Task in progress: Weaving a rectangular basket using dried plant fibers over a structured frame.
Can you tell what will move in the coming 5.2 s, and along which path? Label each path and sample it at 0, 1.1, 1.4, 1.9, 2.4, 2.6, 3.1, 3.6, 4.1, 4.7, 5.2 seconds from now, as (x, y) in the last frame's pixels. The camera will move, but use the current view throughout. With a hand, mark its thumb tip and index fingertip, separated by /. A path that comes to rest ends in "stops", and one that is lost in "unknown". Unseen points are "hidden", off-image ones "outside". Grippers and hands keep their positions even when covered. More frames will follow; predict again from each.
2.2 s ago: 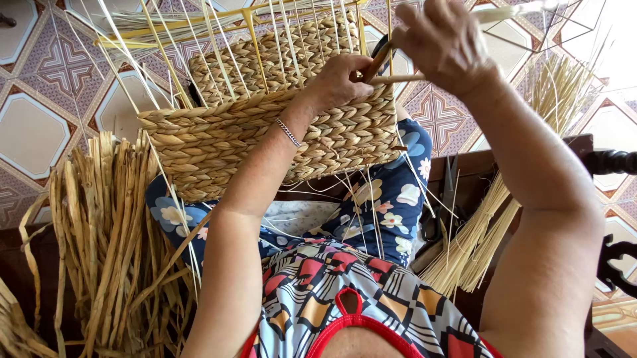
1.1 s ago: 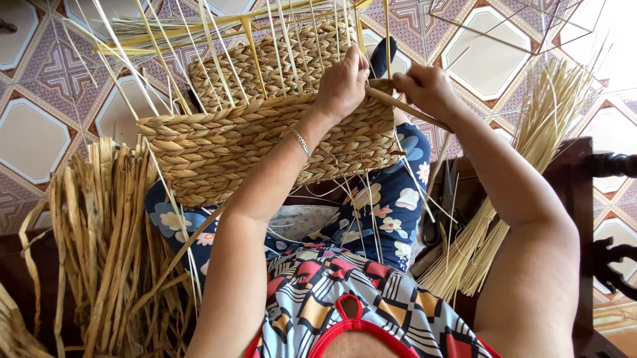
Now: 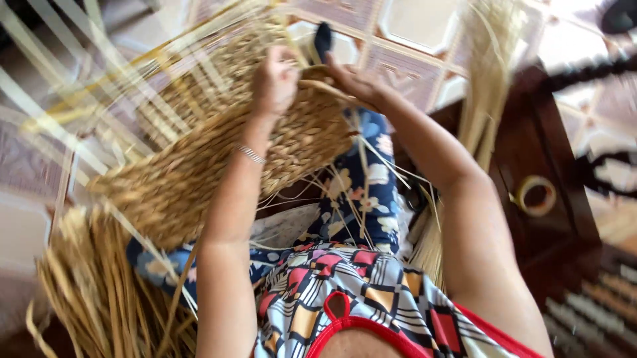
rectangular woven basket on yellow frame: (219, 139) (229, 124) (231, 124) (231, 122) (232, 119) (228, 119) (231, 122) (225, 125) (230, 119) (242, 133) (232, 133)
small bundle of thin pale sticks: (494, 124) (494, 124) (494, 124) (499, 106) (499, 108) (493, 110) (493, 110) (493, 110) (498, 111) (458, 102) (422, 112)
tan dried fiber strand: (328, 92) (346, 83) (352, 76) (357, 73) (360, 68) (353, 68) (361, 75) (358, 71) (369, 69) (383, 90) (383, 90)
left hand: (293, 66)/(289, 53) (289, 66)/(282, 54) (286, 61)/(279, 51) (282, 60)/(266, 38) (284, 57)/(265, 31) (279, 55)/(260, 30) (284, 56)/(259, 31) (275, 62)/(259, 40) (286, 60)/(273, 34) (380, 57)/(381, 56) (372, 48)/(372, 48)
right hand: (328, 58)/(317, 69) (322, 67)/(315, 61) (423, 67)/(415, 48) (492, 107)/(490, 110) (495, 102)/(502, 106) (422, 171)/(434, 163) (482, 56)/(480, 59) (444, 131)/(446, 128) (489, 119)/(496, 118) (459, 96)/(446, 103) (425, 108)/(420, 115)

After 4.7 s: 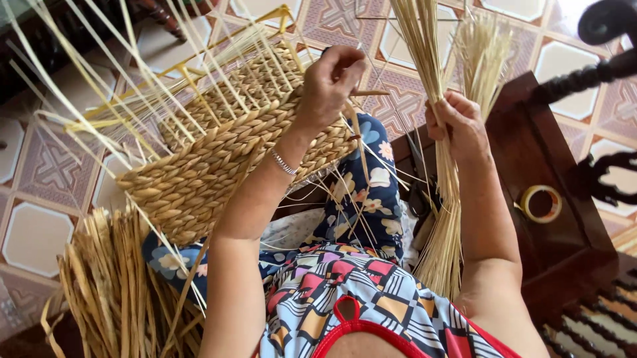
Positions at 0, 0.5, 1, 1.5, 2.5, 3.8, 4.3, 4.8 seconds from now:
rectangular woven basket on yellow frame: (234, 139) (224, 139) (224, 139) (224, 139) (228, 129) (221, 130) stops
small bundle of thin pale sticks: (438, 104) (405, 115) (412, 108) (485, 112) (469, 127) stops
single thin pale stick: hidden (340, 36) (349, 60) (361, 82) (416, 146) (342, 73) (317, 56) hidden
tan dried fiber strand: (366, 93) (366, 93) (366, 93) (366, 93) (333, 44) (273, 20) (306, 65) (329, 73)
left hand: (362, 64)/(363, 63) (356, 56)/(357, 56) (330, 35)/(335, 35) (260, 19)/(265, 18) (326, 71)/(319, 67) (298, 53)/(293, 50) (302, 61)/(306, 69) (321, 71)/(324, 65)
right hand: (442, 99)/(432, 107) (411, 112)/(407, 119) (416, 107)/(413, 109) (490, 140)/(504, 131) (429, 86)/(425, 83) (328, 34)/(327, 42) (316, 33)/(314, 36) (344, 50)/(344, 52)

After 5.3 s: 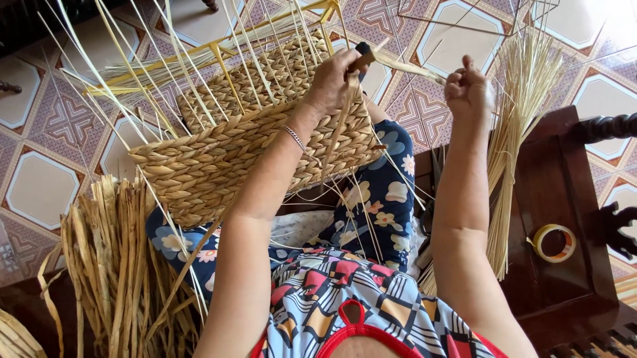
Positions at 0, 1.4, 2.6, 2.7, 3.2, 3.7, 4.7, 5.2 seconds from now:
rectangular woven basket on yellow frame: (255, 125) (254, 129) (258, 122) (256, 120) (251, 127) (253, 136) (280, 132) (264, 134)
tan dried fiber strand: (398, 65) (415, 80) (339, 61) (333, 50) (312, 58) (263, 108) (281, 84) (318, 82)
long tan dried fiber strand: hidden hidden hidden hidden hidden hidden (139, 242) (191, 136)
left hand: (363, 62)/(361, 61) (367, 66)/(369, 61) (336, 79)/(333, 51) (343, 65)/(329, 39) (332, 90)/(309, 58) (203, 112)/(222, 109) (156, 225)/(160, 225) (275, 87)/(273, 84)
right hand: (471, 65)/(466, 58) (356, 87)/(355, 83) (359, 44)/(349, 58) (357, 47)/(350, 64) (350, 56)/(351, 49) (364, 59)/(371, 64) (381, 41)/(386, 45) (378, 42)/(367, 48)

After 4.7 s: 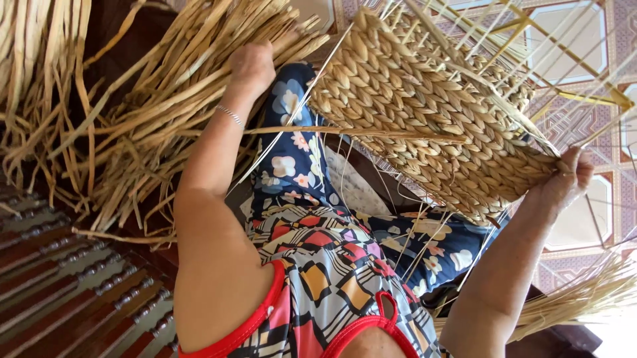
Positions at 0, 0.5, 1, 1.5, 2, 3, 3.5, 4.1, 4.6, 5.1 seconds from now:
rectangular woven basket on yellow frame: (433, 114) (422, 102) (422, 89) (453, 92) (458, 93) (445, 93) (457, 93) (452, 92) (462, 100) (453, 96)
tan dried fiber strand: (478, 85) (505, 119) (470, 47) (480, 53) (486, 52) (427, 110) (471, 82) (502, 116) (561, 68) (559, 66)
long tan dried fiber strand: (239, 55) (450, 55) (447, 40) (602, 178) (568, 87) (587, 92) (477, 145) (514, 140) (568, 57) (425, 105)
left hand: (266, 59)/(266, 63) (546, 104)/(547, 100) (532, 111)/(531, 117) (542, 131)/(556, 124) (579, 143)/(580, 138) (558, 121)/(546, 122) (529, 114)/(537, 110) (500, 135)/(496, 130) (540, 143)/(558, 141) (504, 132)/(500, 132)
right hand: (579, 149)/(577, 155) (578, 148)/(562, 140) (555, 133)/(546, 131) outside (619, 150)/outside (564, 138)/(560, 143) (559, 137)/(553, 138) (560, 128)/(557, 123) (559, 133)/(551, 137) (557, 133)/(555, 134)

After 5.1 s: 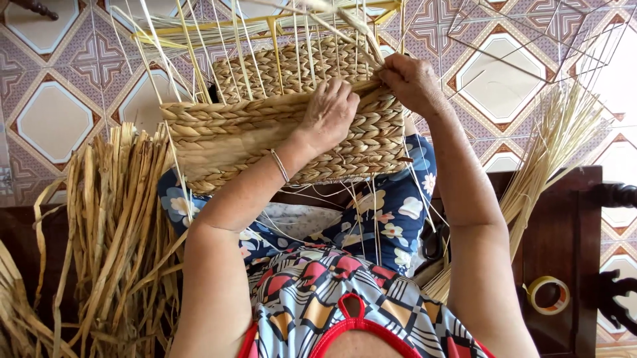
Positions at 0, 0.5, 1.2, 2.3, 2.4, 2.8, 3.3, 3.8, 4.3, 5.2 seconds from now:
tan dried fiber strand: (333, 30) (335, 32) (333, 138) (342, 76) (335, 51) (354, 38) (321, 170) (335, 141) (318, 85) (371, 25)
long tan dried fiber strand: (274, 129) (270, 132) (264, 114) (241, 108) (243, 93) (228, 82) (227, 91) (230, 89) (231, 88) (228, 94)
left hand: (346, 99)/(345, 101) (362, 52)/(360, 58) (358, 92)/(353, 63) (330, 72)/(329, 68) (335, 50)/(334, 47) (354, 68)/(352, 63) (351, 103)/(359, 96) (324, 100)/(316, 99) (329, 109)/(327, 104) (346, 64)/(344, 69)
right hand: (380, 71)/(382, 71) (381, 71)/(382, 70) (375, 77)/(370, 84) (358, 89)/(358, 80) (363, 80)/(365, 79) (371, 79)/(374, 79) (362, 77)/(364, 76) (360, 66)/(363, 64) (358, 81)/(353, 75) (362, 78)/(361, 76)

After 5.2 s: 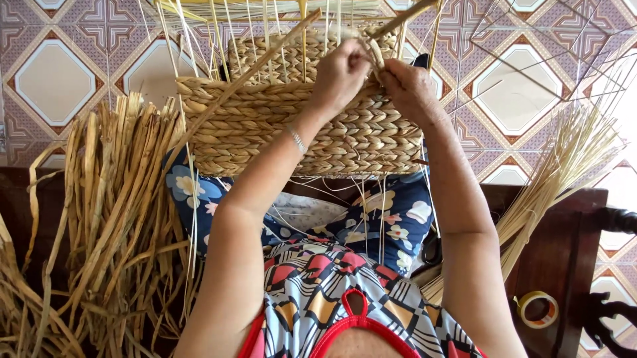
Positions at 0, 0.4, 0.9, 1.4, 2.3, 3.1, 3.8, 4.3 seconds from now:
tan dried fiber strand: (398, 22) (338, 174) (336, 170) (338, 165) (307, 86) (368, 47) (324, 126) (286, 94)
long tan dried fiber strand: (244, 78) (243, 80) (226, 89) (244, 109) (235, 108) (249, 125) (253, 91) (250, 134)
left hand: (367, 59)/(364, 64) (362, 111)/(366, 91) (298, 22)/(299, 16) (366, 76)/(355, 78) (335, 117)/(336, 104) (365, 67)/(367, 66) (318, 79)/(319, 77) (321, 107)/(318, 102)
right hand: (382, 75)/(381, 73) (368, 76)/(369, 78) (367, 80)/(370, 83) (372, 92)/(377, 93) (368, 63)/(365, 66) (376, 75)/(372, 75) (361, 67)/(364, 77) (361, 66)/(355, 67)

